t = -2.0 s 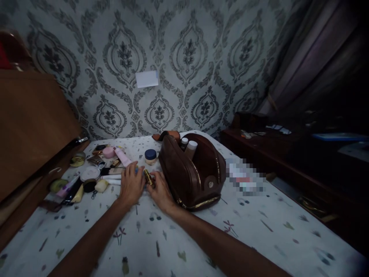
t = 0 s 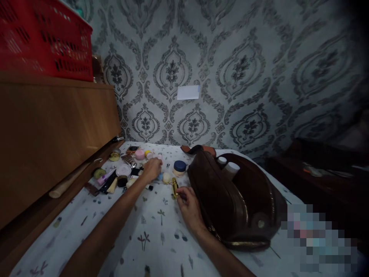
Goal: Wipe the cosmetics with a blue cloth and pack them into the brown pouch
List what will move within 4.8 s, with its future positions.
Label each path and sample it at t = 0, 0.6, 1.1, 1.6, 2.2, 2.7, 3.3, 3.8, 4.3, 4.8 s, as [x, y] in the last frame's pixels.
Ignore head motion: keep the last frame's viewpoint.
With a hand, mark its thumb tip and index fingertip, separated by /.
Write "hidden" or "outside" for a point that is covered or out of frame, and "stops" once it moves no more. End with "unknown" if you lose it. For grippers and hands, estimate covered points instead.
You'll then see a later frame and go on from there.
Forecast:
blue cloth: [160, 176] [147, 163] [152, 168] [156, 176] [160, 188] [160, 201] [162, 208] [162, 195] [172, 200] [167, 200]
round pink jar: [140, 155] [147, 158] [153, 160] [158, 165] [164, 177] [166, 188] [166, 197] [167, 199] [171, 194] [173, 202]
left hand: [161, 166]/[160, 163] [146, 153]/[148, 151] [152, 157]/[153, 157] [160, 163]/[158, 161] [163, 173]/[164, 172] [169, 184]/[164, 187] [172, 193]/[164, 192] [164, 179]/[163, 183] [175, 193]/[173, 193] [169, 195]/[170, 194]
right hand: [179, 197]/[175, 193] [179, 198]/[175, 194] [179, 200]/[176, 195] [178, 200]/[176, 194] [179, 199]/[175, 194] [175, 200]/[172, 196] [171, 201]/[171, 189] [162, 210]/[171, 181] stops

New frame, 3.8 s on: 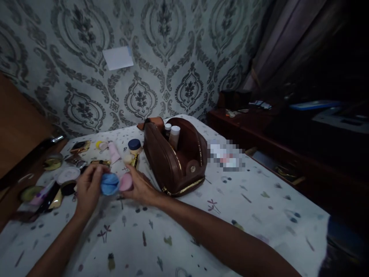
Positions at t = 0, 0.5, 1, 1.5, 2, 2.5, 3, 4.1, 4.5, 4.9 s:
blue cloth: [110, 184] [124, 183] [120, 184] [111, 200] [129, 193] [126, 194] [119, 192] [118, 192] [117, 190] [117, 188]
round pink jar: [125, 182] [128, 176] [129, 183] [127, 189] [131, 188] [135, 188] [130, 192] [132, 188] [129, 190] [129, 189]
left hand: [106, 167]/[110, 171] [125, 176]/[127, 175] [119, 180]/[123, 178] [115, 195]/[119, 188] [137, 202]/[137, 181] [131, 201]/[137, 191] [123, 191]/[127, 179] [123, 195]/[127, 188] [120, 190]/[123, 180] [122, 190]/[126, 178]
right hand: [118, 196]/[123, 164] [120, 195]/[124, 162] [119, 196]/[125, 162] [122, 202]/[126, 166] [129, 205]/[127, 185] [130, 204]/[131, 191] [125, 207]/[127, 185] [124, 202]/[129, 179] [124, 203]/[129, 181] [127, 201]/[130, 172]

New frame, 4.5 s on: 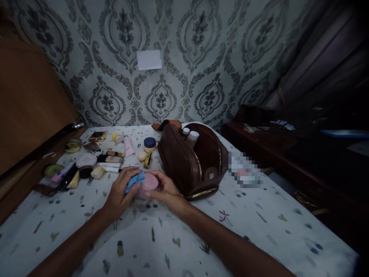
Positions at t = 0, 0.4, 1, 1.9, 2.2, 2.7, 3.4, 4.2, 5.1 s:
round pink jar: [149, 183] [148, 183] [145, 184] [148, 181] [153, 179] [151, 182] [148, 179] [144, 187] [152, 173]
left hand: [138, 182]/[141, 173] [140, 183]/[143, 172] [138, 183]/[143, 174] [143, 189]/[146, 172] [139, 190]/[149, 178] [146, 189]/[143, 170] [144, 183]/[146, 174] [138, 178]/[142, 182] [140, 188]/[144, 170]
right hand: [143, 195]/[146, 175] [146, 194]/[148, 167] [146, 190]/[147, 176] [147, 188]/[147, 171] [146, 189]/[150, 177] [151, 183]/[150, 180] [144, 192]/[151, 171] [144, 197]/[142, 176] [153, 179]/[152, 176]

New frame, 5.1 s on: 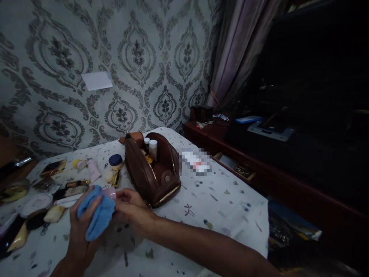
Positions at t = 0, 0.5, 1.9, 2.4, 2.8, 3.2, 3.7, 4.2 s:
blue cloth: [97, 212] hidden [143, 193] [142, 194] [143, 194] [142, 195] [143, 195] [145, 193]
round pink jar: [109, 195] [117, 180] hidden hidden hidden hidden hidden hidden
right hand: [105, 203]/[113, 198] [114, 197]/[118, 167] [153, 172]/[150, 167] unknown

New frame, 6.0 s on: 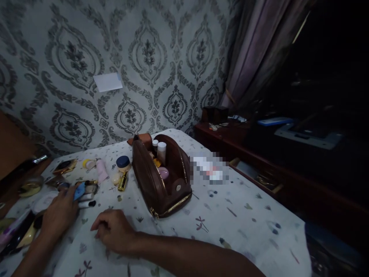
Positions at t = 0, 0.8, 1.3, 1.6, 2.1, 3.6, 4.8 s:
blue cloth: [80, 192] [80, 193] [81, 190] [77, 192] [75, 205] [106, 203] [84, 217]
beige foundation bottle with black cap: [89, 189] [96, 188] [94, 189] [94, 189] [77, 203] [100, 226] [90, 229]
left hand: [73, 196]/[78, 188] [77, 193]/[81, 188] [79, 195]/[83, 185] [79, 196]/[82, 185] [78, 208]/[83, 198] [101, 208]/[107, 194] [91, 199]/[99, 194]
right hand: [100, 229]/[87, 234] [100, 229]/[87, 233] [101, 227]/[88, 233] [102, 224]/[90, 231] [107, 213]/[98, 197] [107, 225]/[104, 215] [101, 211]/[97, 218]

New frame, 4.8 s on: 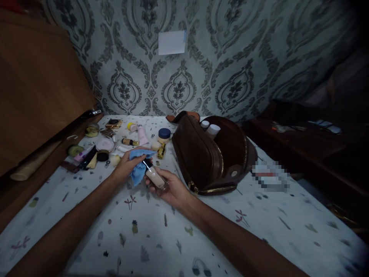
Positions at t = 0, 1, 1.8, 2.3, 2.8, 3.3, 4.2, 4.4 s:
blue cloth: [138, 165] [139, 166] [142, 165] [150, 161] [143, 159] [146, 157] [148, 162] [154, 169]
beige foundation bottle with black cap: [154, 175] [154, 178] [154, 176] [158, 172] [157, 168] [158, 167] [160, 169] [162, 169]
left hand: [148, 153]/[149, 152] [148, 156]/[144, 160] [149, 154]/[146, 156] [153, 161]/[156, 151] [141, 149]/[143, 150] [146, 158]/[150, 149] [149, 159]/[151, 155] [154, 166]/[157, 163]
right hand: [152, 167]/[148, 171] [151, 166]/[148, 173] [153, 165]/[151, 170] [159, 160]/[157, 161] [161, 160]/[156, 162] [158, 161]/[158, 160] [159, 161]/[158, 161] [161, 160]/[160, 161]

